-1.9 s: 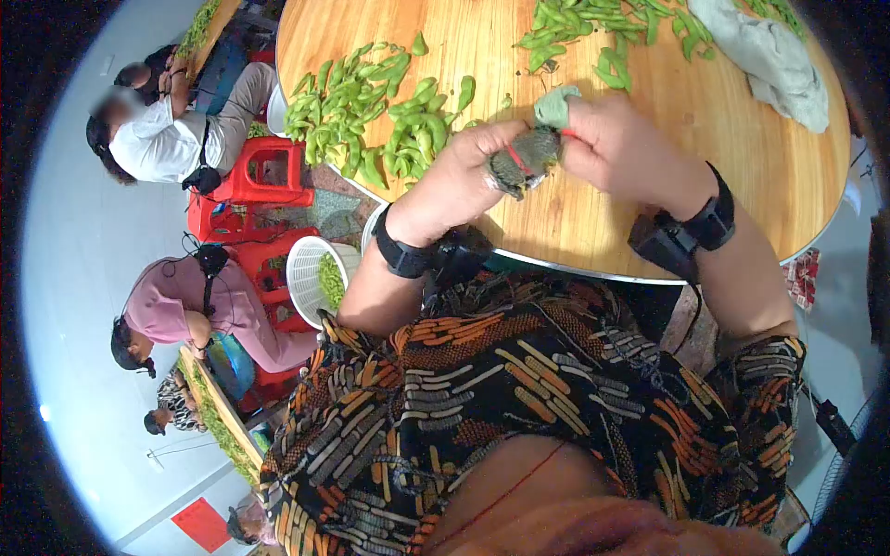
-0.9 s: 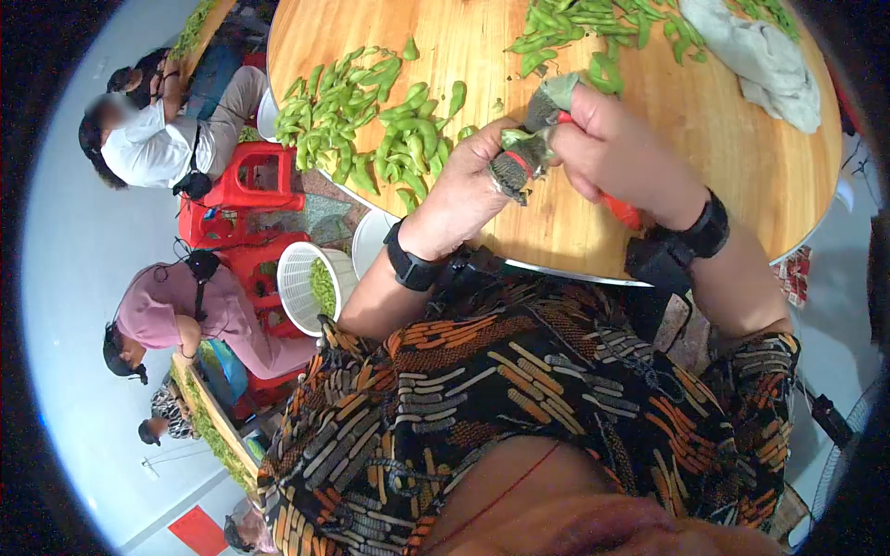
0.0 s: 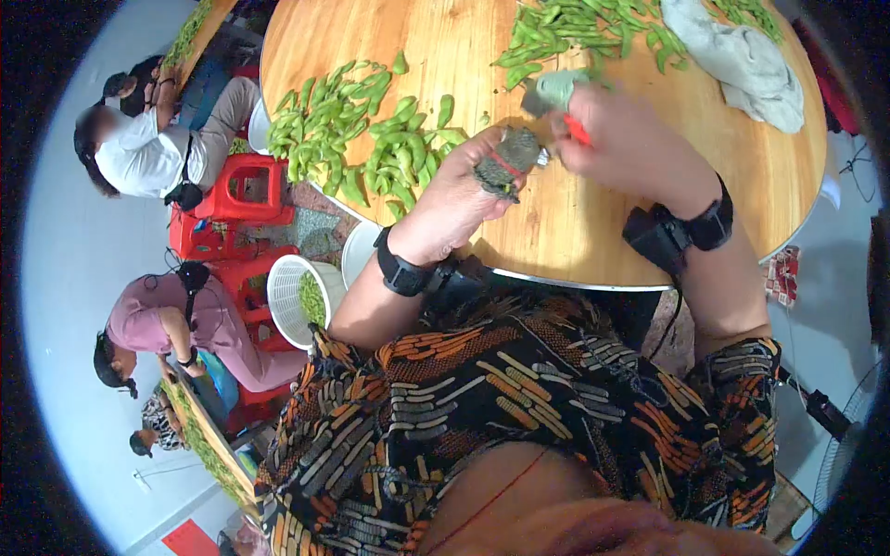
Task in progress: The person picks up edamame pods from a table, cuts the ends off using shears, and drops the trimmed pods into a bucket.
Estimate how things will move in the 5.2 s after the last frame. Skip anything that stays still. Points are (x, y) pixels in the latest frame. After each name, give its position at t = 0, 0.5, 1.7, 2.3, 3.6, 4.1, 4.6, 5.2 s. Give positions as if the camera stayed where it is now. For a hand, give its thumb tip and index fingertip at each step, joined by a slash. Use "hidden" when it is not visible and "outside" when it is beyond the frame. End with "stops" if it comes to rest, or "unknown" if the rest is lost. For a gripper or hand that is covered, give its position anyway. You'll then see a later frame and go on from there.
red-handled cutting tool: (577, 132) (581, 116) (557, 138) (550, 149) (599, 129) (581, 166) (579, 176) (568, 184)
green edamame pod: hidden (534, 140) (523, 147) (525, 156) (545, 152) (541, 206) stops
green edamame pod: hidden hidden hidden hidden (527, 108) (524, 128) (522, 145) (510, 143)
left hand: (521, 153)/(532, 157) (524, 165)/(542, 161) (513, 171)/(510, 165) (520, 195)/(529, 162) (536, 166)/(542, 146) (520, 175)/(528, 163) (517, 196)/(499, 176) (517, 192)/(504, 188)
right hand: (564, 133)/(562, 113) (555, 129)/(564, 119) (544, 149)/(526, 134) (532, 164)/(527, 157) (562, 86)/(561, 88) (557, 137)/(542, 148) (550, 159)/(540, 158) (535, 149)/(521, 158)

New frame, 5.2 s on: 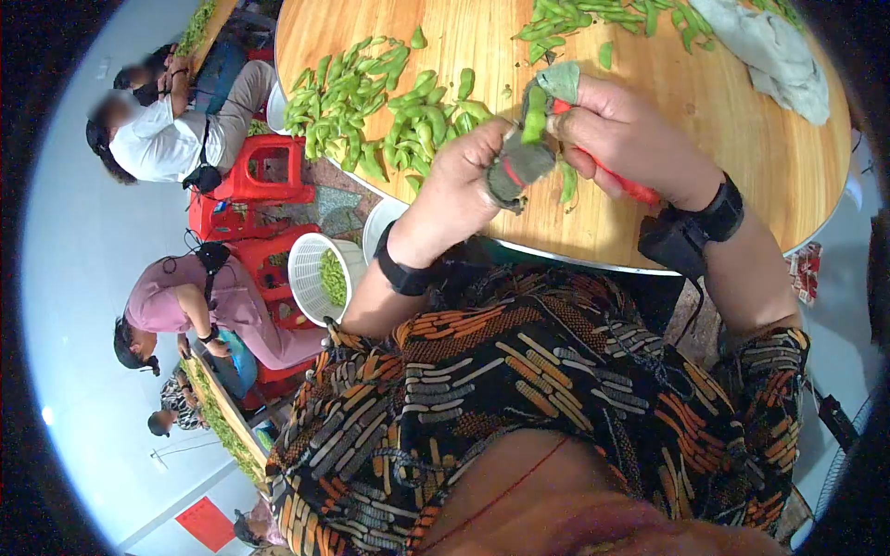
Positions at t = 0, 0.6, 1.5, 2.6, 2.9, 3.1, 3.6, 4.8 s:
red-handled cutting tool: (595, 160) (594, 169) hidden (604, 119) (580, 125) (565, 129) (599, 118) (618, 36)
green edamame pod: (567, 182) (567, 182) (567, 182) (567, 182) (567, 182) (561, 169) (541, 134) hidden
green edamame pod: (534, 117) (531, 123) (530, 128) (541, 98) (536, 137) (534, 134) (534, 134) hidden
left hand: (542, 167)/(528, 163) (520, 137)/(525, 142) (521, 119)/(539, 133) (506, 124)/(543, 141) (477, 142)/(509, 146) (482, 141)/(504, 144) (515, 137)/(532, 150) (405, 122)/(409, 141)
right hand: (561, 123)/(546, 132) (557, 118)/(541, 129) (554, 135)/(562, 121) (556, 87)/(553, 88) (569, 142)/(581, 130) (572, 141)/(571, 124) (551, 110)/(542, 91) (611, 44)/(626, 37)

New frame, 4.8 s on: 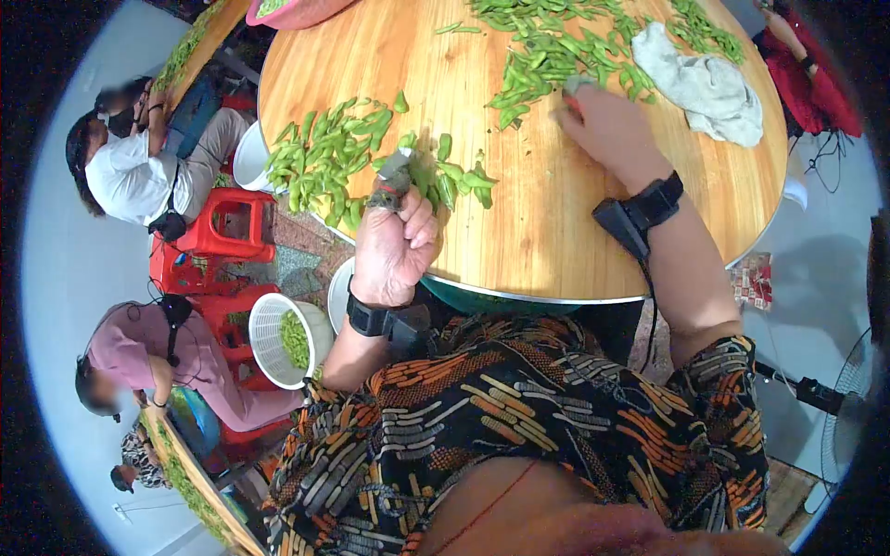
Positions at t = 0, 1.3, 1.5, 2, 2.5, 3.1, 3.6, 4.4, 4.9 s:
red-handled cutting tool: (573, 101) (567, 157) (566, 159) (563, 196) (565, 203) (562, 203) (571, 213) (572, 217) hidden
green edamame pod: hidden (532, 166) (527, 162) (512, 155) (519, 165) (517, 164) (520, 193) (527, 187) (507, 172)
left hand: (394, 179)/(398, 197) (492, 166)/(515, 189) (506, 181)/(528, 189) (508, 195)/(510, 187) (517, 202)/(513, 203) (519, 204)/(517, 202) (483, 220)/(496, 206) (511, 207)/(519, 212) (498, 176)/(509, 184)
right hand: (567, 109)/(580, 102) (556, 172)/(535, 145) (546, 165)/(531, 142) (550, 166)/(522, 158) (545, 175)/(535, 176) (543, 170)/(534, 178) (544, 185)/(527, 193) (533, 192)/(532, 196) (522, 185)/(534, 174)

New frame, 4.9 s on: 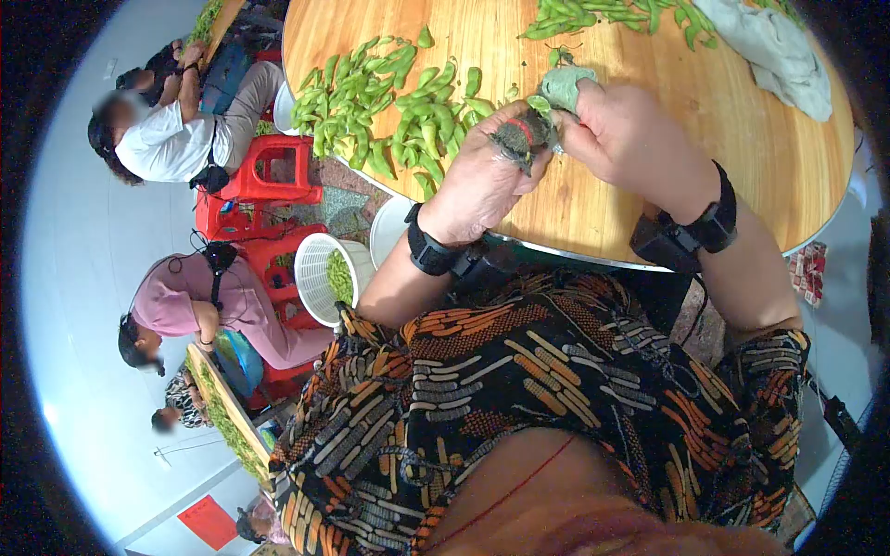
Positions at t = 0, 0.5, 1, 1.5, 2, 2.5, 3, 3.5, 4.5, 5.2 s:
red-handled cutting tool: hidden hidden hidden (618, 47) (636, 93) (622, 93) (601, 80) (595, 89) (579, 111) (574, 115)
green edamame pod: (541, 110) (552, 90) hidden hidden hidden hidden hidden hidden hidden hidden
green edamame pod: hidden hidden hidden hidden hidden hidden (573, 100) (535, 99) (539, 112) (545, 129)
left hand: (531, 114)/(544, 124) (522, 143)/(553, 147) (511, 263)/(528, 254) (536, 252)/(559, 228) (553, 266)/(571, 244) (540, 125)/(547, 98) (576, 145)/(571, 119) (536, 127)/(547, 127) (517, 122)/(538, 136) (533, 140)/(549, 136)
right hand: (559, 125)/(574, 113) (578, 94)/(580, 84) (572, 50)/(584, 44) (594, 47)/(609, 40) (588, 51)/(579, 45) (605, 92)/(625, 80) (577, 93)/(586, 81) (576, 79)/(568, 67) (563, 116)/(535, 107) (558, 124)/(548, 121)

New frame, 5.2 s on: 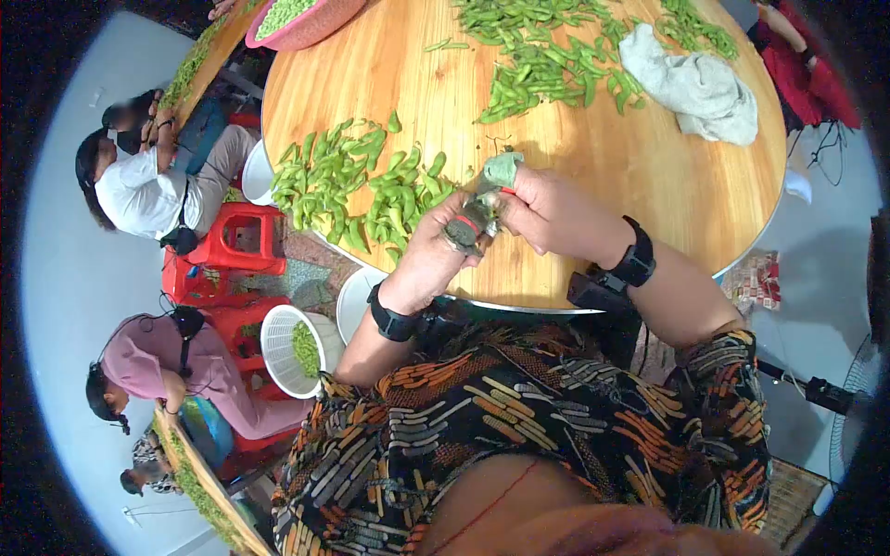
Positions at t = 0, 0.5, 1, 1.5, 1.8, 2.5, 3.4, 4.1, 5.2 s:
red-handled cutting tool: (509, 192) (500, 156) (559, 150) (619, 148) (610, 156) (591, 175) (588, 201) (587, 202) (565, 198)
green edamame pod: hidden hidden hidden hidden hidden (529, 148) (533, 164) (536, 178) (526, 204)
left hand: (479, 214)/(492, 210) (489, 227)/(510, 222) (529, 173)/(549, 161) (508, 167)/(519, 162) (513, 168)/(529, 169) (522, 164)/(533, 170) (533, 200)/(531, 195) (514, 195)/(521, 199) (517, 195)/(526, 201)
right hand: (497, 200)/(490, 198) (487, 158)/(488, 159) (533, 122)/(535, 102) (604, 147)/(603, 129) (578, 128)/(581, 110) (560, 135)/(560, 143) (565, 170)/(540, 168) (561, 174)/(531, 171) (536, 189)/(541, 194)

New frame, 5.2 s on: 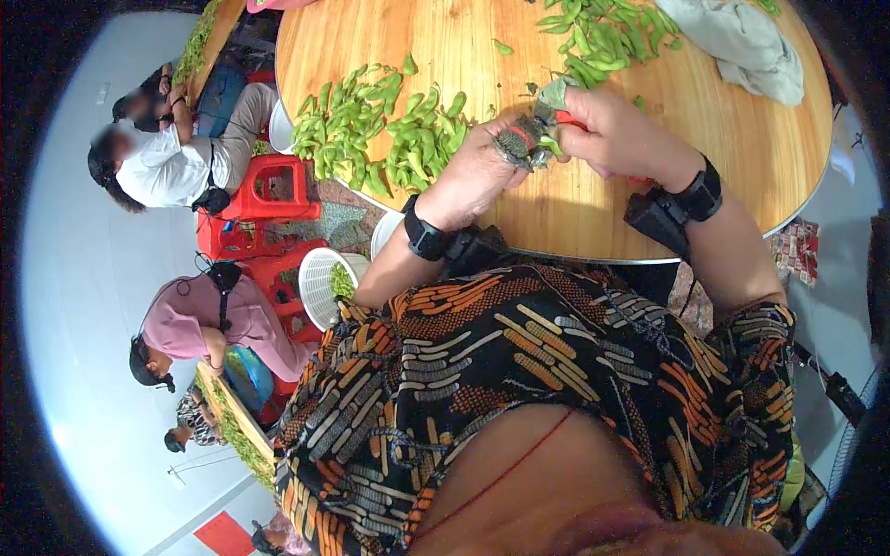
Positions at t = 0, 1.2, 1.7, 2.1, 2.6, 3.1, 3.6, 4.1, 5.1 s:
red-handled cutting tool: (591, 139) (605, 126) (597, 133) (594, 134) (596, 137) (589, 142) (577, 148) (597, 149) hidden
green edamame pod: (549, 145) (548, 95) (543, 100) (550, 104) (549, 101) (551, 105) (543, 114) (549, 149) (492, 182)
left hand: (538, 134)/(550, 141) (534, 132)/(552, 128) (551, 153)/(552, 140) (528, 129)/(533, 145) (537, 151)/(546, 146) (532, 135)/(547, 145) (539, 141)/(540, 145) (535, 164)/(542, 169) (453, 143)/(470, 126)
right hand: (559, 129)/(565, 133) (570, 96)/(555, 81) (562, 110)/(553, 98) (566, 112)/(573, 119) (562, 115)/(545, 105) (560, 112)/(540, 104) (548, 109)/(521, 82) (549, 129)/(543, 129) (596, 82)/(599, 68)

